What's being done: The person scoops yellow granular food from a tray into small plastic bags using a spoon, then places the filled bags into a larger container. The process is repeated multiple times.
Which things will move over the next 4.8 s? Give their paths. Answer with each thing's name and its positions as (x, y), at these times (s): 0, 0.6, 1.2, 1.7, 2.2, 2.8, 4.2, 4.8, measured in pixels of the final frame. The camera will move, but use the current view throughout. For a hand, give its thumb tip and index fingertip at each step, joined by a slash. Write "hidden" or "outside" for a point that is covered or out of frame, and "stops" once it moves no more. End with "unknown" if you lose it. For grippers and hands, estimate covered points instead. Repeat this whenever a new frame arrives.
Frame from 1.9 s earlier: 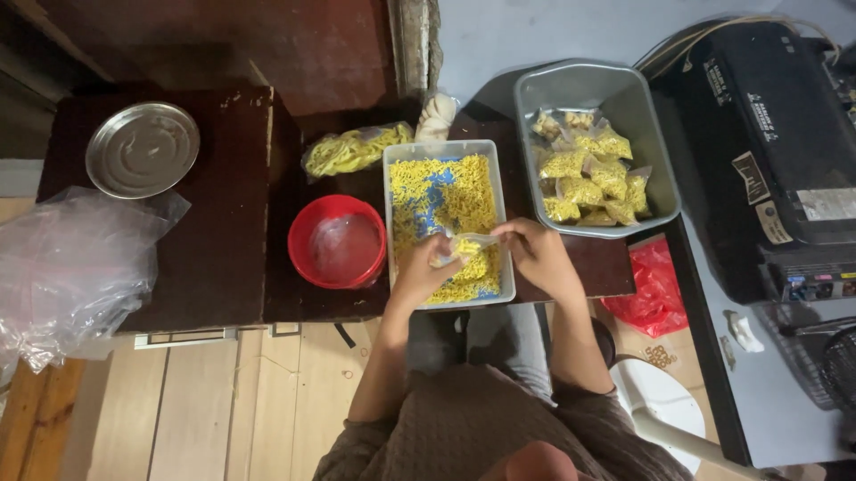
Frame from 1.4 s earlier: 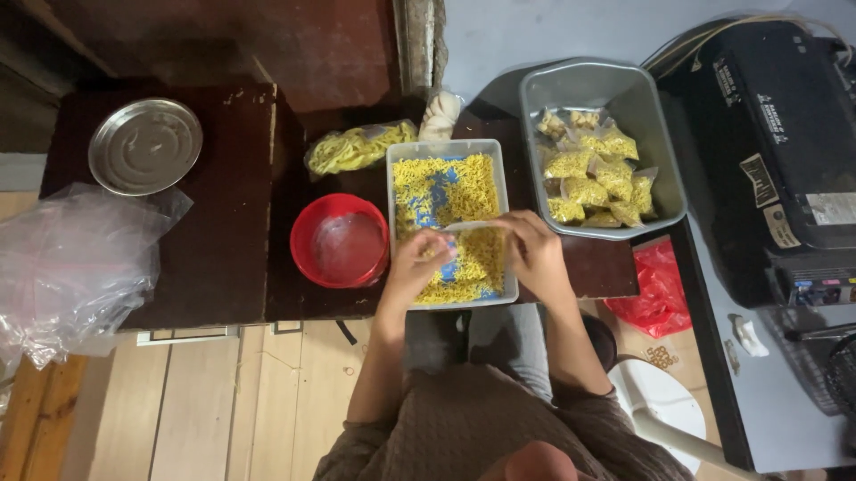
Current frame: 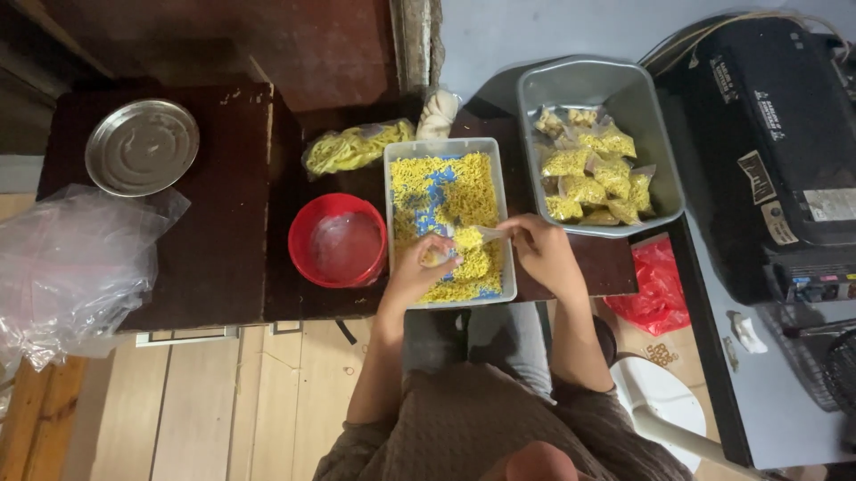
translucent plastic spoon: (483, 234) (463, 237) (472, 227) (475, 225) (470, 231) (463, 235) (483, 224) (468, 237)
small clear zip bag of yellow granules: (440, 257) (441, 254) (440, 264) (440, 270) (439, 258) (437, 260) (446, 243) (420, 238)
left hand: (459, 260)/(447, 254) (463, 262)/(459, 245) (455, 254)/(454, 250) (449, 252)/(454, 248) (458, 255)/(444, 242) (449, 261)/(438, 233) (463, 247)/(451, 233) (436, 228)/(436, 221)
right hand: (520, 235)/(504, 223) (497, 237)/(480, 227) (518, 236)/(496, 219) (512, 232)/(497, 220) (504, 236)/(489, 225) (499, 243)/(484, 228) (513, 225)/(501, 215) (494, 237)/(478, 223)

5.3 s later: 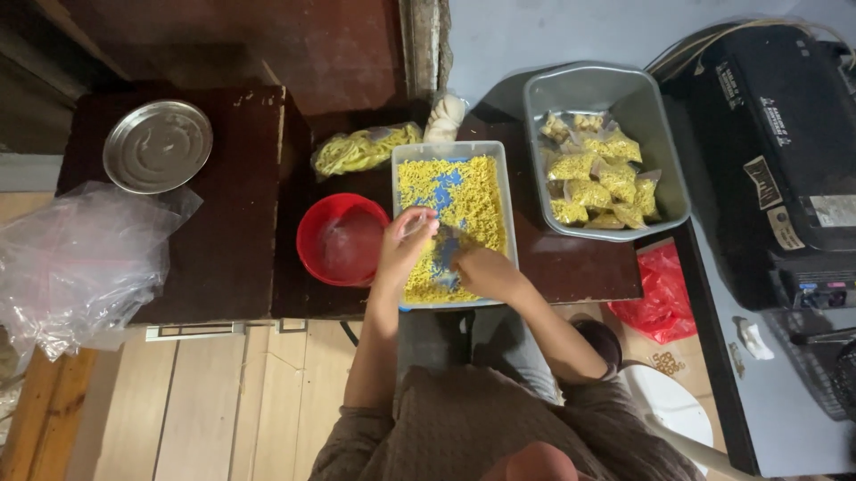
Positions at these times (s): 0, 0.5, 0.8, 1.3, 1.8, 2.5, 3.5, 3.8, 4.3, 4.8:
translucent plastic spoon: (449, 250) (485, 237) (487, 225) (471, 214) (449, 236) (478, 244) (463, 221) (464, 212) (475, 205) (471, 206)
small clear zip bag of yellow granules: (420, 232) (434, 241) (450, 249) (438, 243) (423, 241) (430, 241) (440, 242) (436, 243) (434, 249) (430, 241)
left hand: (435, 223)/(434, 216) (456, 240)/(448, 239) (472, 258)/(464, 252) (459, 244)/(453, 240) (429, 226)/(426, 219) (450, 237)/(445, 231) (461, 244)/(460, 229) (455, 242)/(454, 232) (428, 225)/(437, 229) (452, 247)/(442, 233)
right hand: (466, 274)/(457, 271) (512, 231)/(501, 223) (513, 223)/(505, 214) (506, 220)/(493, 208) (467, 260)/(443, 252) (501, 237)/(491, 233) (498, 229)/(478, 214) (500, 220)/(483, 209) (516, 212)/(500, 197) (509, 214)/(493, 200)

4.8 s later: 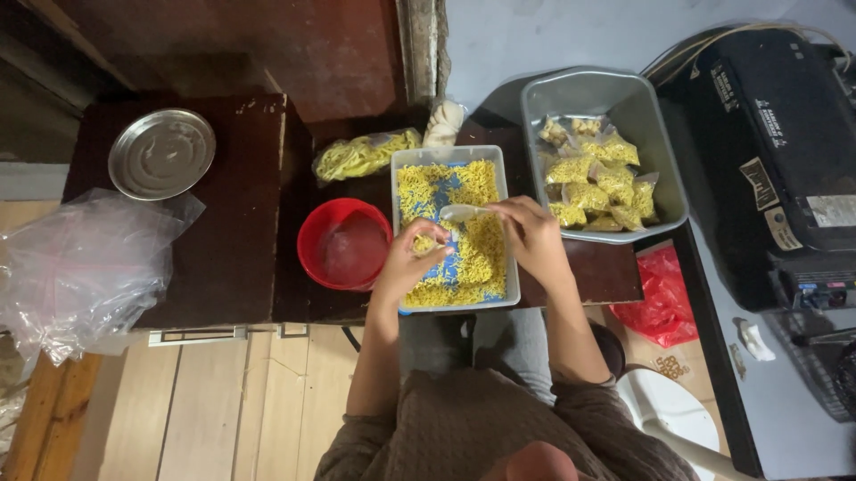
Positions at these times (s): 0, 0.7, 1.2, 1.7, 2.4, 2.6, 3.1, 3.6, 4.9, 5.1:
translucent plastic spoon: (468, 211) (450, 267) (475, 253) (465, 228) (458, 229) (460, 235) (463, 229) (445, 267) (456, 232) (458, 220)
small clear zip bag of yellow granules: (428, 246) (420, 242) (425, 243) (448, 248) (442, 251) (438, 251) (420, 245) (420, 246) (442, 249) (437, 247)
left hand: (450, 251)/(440, 238) (433, 234)/(427, 216) (445, 241)/(437, 237) (467, 259)/(465, 246) (461, 251)/(456, 233) (461, 252)/(454, 235) (436, 239)/(435, 228) (423, 228)/(422, 222) (461, 259)/(458, 240) (456, 254)/(453, 244)
right hand: (507, 218)/(491, 204) (464, 269)/(450, 267) (497, 244)/(484, 242) (495, 227)/(479, 219) (496, 236)/(473, 220) (503, 240)/(477, 223) (499, 230)/(482, 217) (466, 274)/(449, 271) (489, 231)/(470, 221) (498, 225)/(479, 212)

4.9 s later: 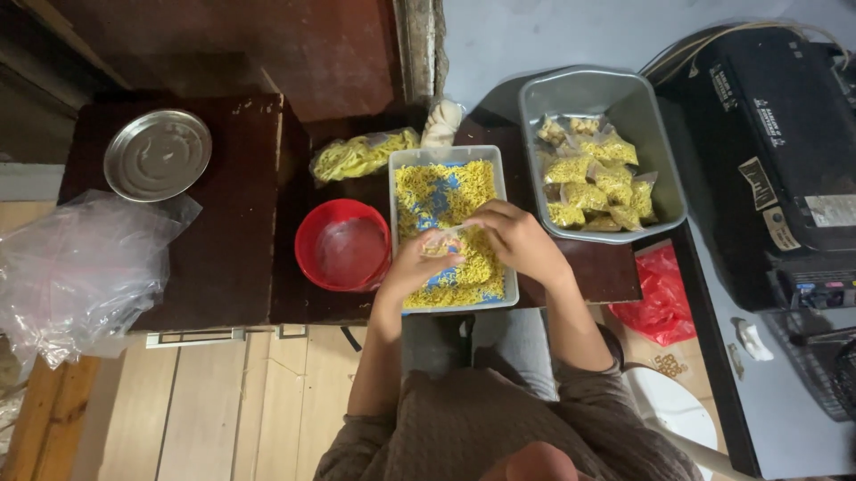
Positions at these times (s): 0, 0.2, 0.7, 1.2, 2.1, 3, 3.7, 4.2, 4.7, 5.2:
small clear zip bag of yellow granules: (440, 249) (435, 247) (434, 245) (438, 253) (451, 251) (456, 262) (455, 266) (457, 258) (478, 242) (595, 156)
left hand: (459, 259)/(457, 240) (455, 254)/(452, 243) (457, 252)/(450, 237) (460, 255)/(456, 245) (450, 244)/(460, 240) (448, 248)/(451, 245) (453, 252)/(453, 248) (443, 248)/(445, 249) (432, 247)/(433, 241) (360, 249)/(345, 222)
right hand: (487, 231)/(468, 220) (496, 225)/(477, 211) (489, 233)/(471, 220) (491, 227)/(473, 214) (451, 269)/(451, 246) (467, 245)/(464, 243) (462, 255)/(462, 250) (469, 249)/(470, 247) (504, 232)/(498, 229) (554, 214)/(555, 197)

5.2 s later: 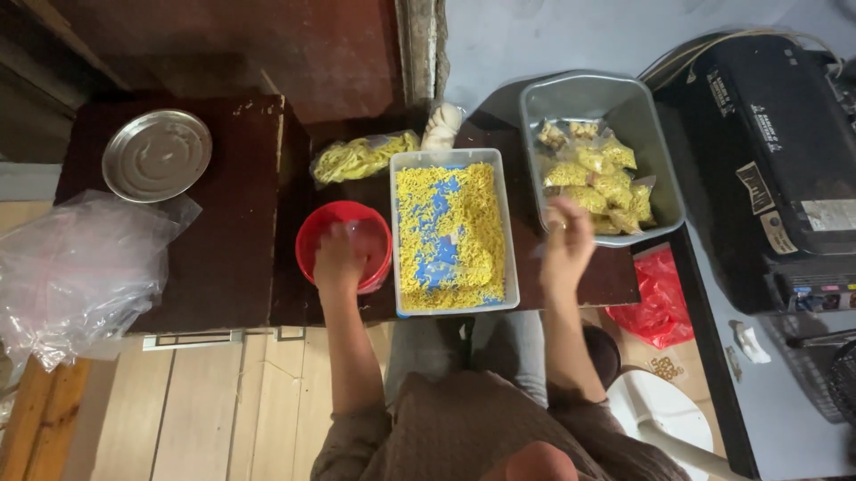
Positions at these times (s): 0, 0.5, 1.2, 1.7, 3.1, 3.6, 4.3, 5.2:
small clear zip bag: hidden hidden (450, 230) (449, 235) (439, 222) (477, 227) (464, 246) (453, 244)
left hand: (359, 252)/(345, 225) (360, 247)/(365, 243) (427, 240)/(433, 224) (424, 225)/(428, 221) (469, 238)/(458, 228) (464, 241)/(459, 231) (471, 264)/(466, 212) (464, 264)/(460, 217)
right hand: (553, 218)/(555, 202) (477, 246)/(474, 236) (466, 241)/(460, 225) (470, 242)/(466, 234) (469, 245)/(470, 237) (465, 245)/(472, 243) (473, 241)/(474, 234) (465, 249)/(464, 231)

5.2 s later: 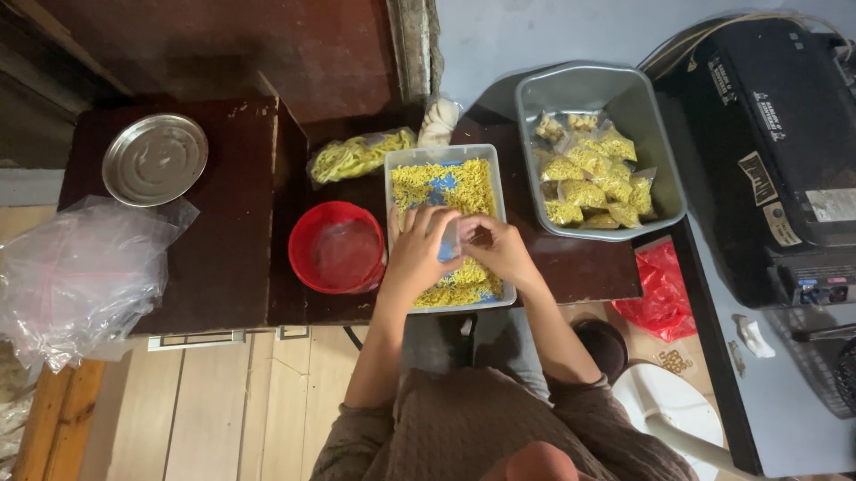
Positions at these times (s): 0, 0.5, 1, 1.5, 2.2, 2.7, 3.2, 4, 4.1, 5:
translucent plastic spoon: hidden hidden (439, 254) (448, 258) (470, 218) (469, 221) (442, 265) (483, 226) (477, 228) hidden
small clear zip bag: (449, 240) (420, 229) (404, 229) (414, 231) (448, 228) (419, 224) (396, 229) (450, 239) (453, 242) (405, 233)
left hand: (462, 260)/(456, 213) (441, 242)/(419, 207) (424, 241)/(397, 202) (436, 245)/(409, 206) (463, 239)/(446, 208) (438, 231)/(420, 203) (365, 208)/(399, 194) (468, 249)/(449, 225) (470, 251)/(452, 225) (393, 218)/(403, 203)
right hand: (462, 245)/(461, 227) (463, 264)/(466, 259) (441, 264)/(440, 255) (457, 260)/(452, 257) (486, 213)/(485, 210) (495, 221)/(487, 214) (463, 277)/(450, 269) (509, 220)/(500, 214) (498, 224)/(489, 216) (460, 276)/(444, 275)

